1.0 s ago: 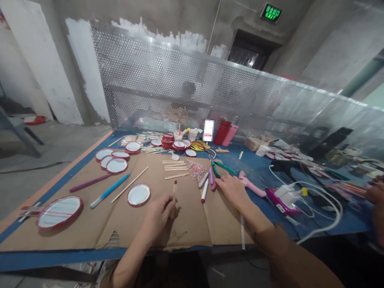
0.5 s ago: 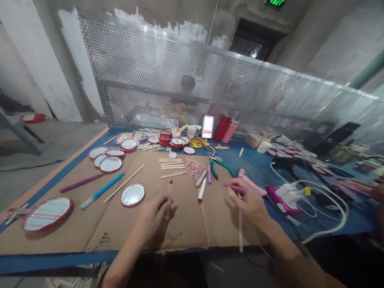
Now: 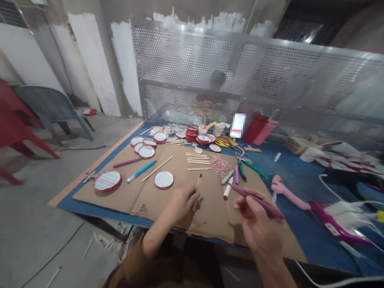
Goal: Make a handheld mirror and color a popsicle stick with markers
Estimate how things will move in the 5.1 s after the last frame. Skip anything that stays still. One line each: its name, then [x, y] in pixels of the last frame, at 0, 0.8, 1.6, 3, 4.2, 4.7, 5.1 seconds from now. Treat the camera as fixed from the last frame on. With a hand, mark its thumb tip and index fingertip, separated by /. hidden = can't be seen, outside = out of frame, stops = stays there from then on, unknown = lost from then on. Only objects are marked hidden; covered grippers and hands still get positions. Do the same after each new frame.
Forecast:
dark pink marker: [257, 202] [217, 202] [216, 202] [221, 204] hidden [245, 190] [245, 190]
light purple marker: [236, 174] [236, 174] [236, 174] [236, 174] hidden [219, 201] [218, 204]
right hand: [244, 194]/[245, 191] [207, 196]/[207, 192] [207, 196]/[207, 192] [211, 197]/[208, 191] [237, 172]/[235, 175] [212, 199]/[212, 192] [207, 199]/[209, 195]

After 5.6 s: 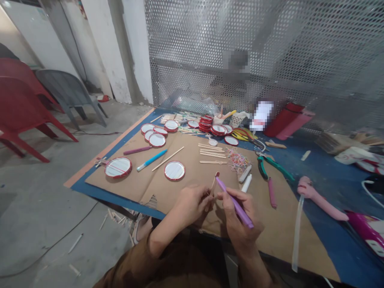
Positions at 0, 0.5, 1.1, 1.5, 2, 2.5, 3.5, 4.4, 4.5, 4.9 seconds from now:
red-tipped popsicle stick: [214, 182] [214, 183] [214, 183] [214, 183] [214, 182] [213, 181] [212, 182] [210, 187] [210, 188] [209, 190]
light purple marker: [235, 202] [236, 203] [236, 202] [237, 204] [235, 204] [240, 206] [237, 202] [100, 283] outside hidden
right hand: [223, 195]/[225, 191] [225, 194]/[226, 190] [225, 194]/[227, 190] [226, 195]/[228, 192] [225, 196]/[226, 193] [229, 195]/[230, 193] [229, 192]/[228, 192] [186, 230]/[178, 207] [216, 235]/[206, 215] [244, 231]/[229, 217]

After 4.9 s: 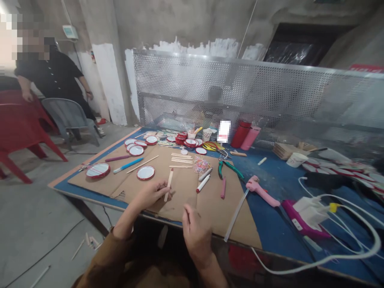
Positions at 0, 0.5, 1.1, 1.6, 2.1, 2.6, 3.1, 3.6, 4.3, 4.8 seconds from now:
red-tipped popsicle stick: [169, 184] [169, 184] [170, 186] [172, 186] [175, 187] [174, 184] [177, 187] [178, 187] [165, 175] [165, 174]
peach marker: hidden hidden hidden hidden hidden hidden hidden [196, 125] [171, 163] [166, 170]
left hand: [170, 187]/[170, 197] [170, 188]/[169, 195] [169, 190]/[170, 198] [169, 192]/[169, 202] [170, 194]/[170, 202] [170, 192]/[169, 201] [171, 196]/[172, 201] [173, 198]/[172, 202] [164, 177]/[164, 189] [163, 176]/[163, 189]
right hand: [187, 210]/[183, 205] [189, 209]/[186, 204] [188, 211]/[186, 205] [190, 218]/[187, 213] [202, 206]/[197, 207] [209, 171]/[209, 175] [192, 133]/[194, 133] [203, 116]/[202, 120] [170, 156]/[176, 164] [166, 158]/[172, 170]

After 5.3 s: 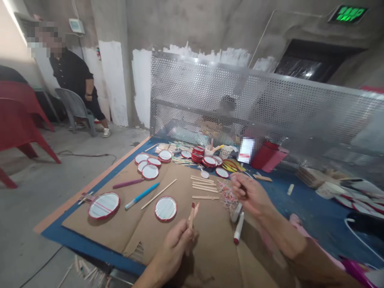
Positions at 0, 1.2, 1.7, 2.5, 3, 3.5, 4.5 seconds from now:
red-tipped popsicle stick: [191, 218] [188, 214] [187, 218] [208, 229] stops
peach marker: [194, 214] [186, 213] [190, 209] [256, 241] [241, 273] [235, 268] [232, 267]
left hand: [195, 225]/[192, 241] [190, 222]/[192, 233] [189, 223]/[193, 232] [205, 237]/[206, 250] [205, 242]/[202, 260] [207, 245]/[202, 263] [205, 245]/[204, 263]

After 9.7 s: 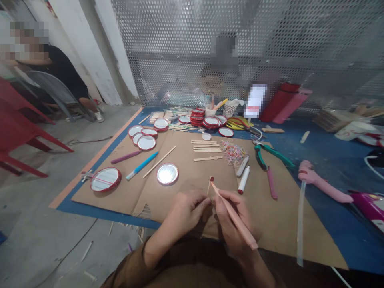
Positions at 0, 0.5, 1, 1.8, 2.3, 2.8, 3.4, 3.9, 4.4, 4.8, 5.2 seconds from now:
red-tipped popsicle stick: [210, 187] [207, 181] [203, 173] [205, 175] [208, 177] stops
peach marker: [235, 215] [236, 212] [237, 211] [237, 185] [244, 177] [234, 189] stops
left hand: [208, 199]/[211, 211] [206, 191]/[203, 206] [210, 181]/[206, 185] [209, 180]/[208, 186] [211, 184]/[211, 194] [211, 185]/[209, 195] stops
right hand: [216, 198]/[217, 192] [219, 195]/[220, 190] [222, 196]/[221, 191] [221, 174]/[216, 171] [229, 168]/[227, 171] [220, 182]/[219, 178] stops

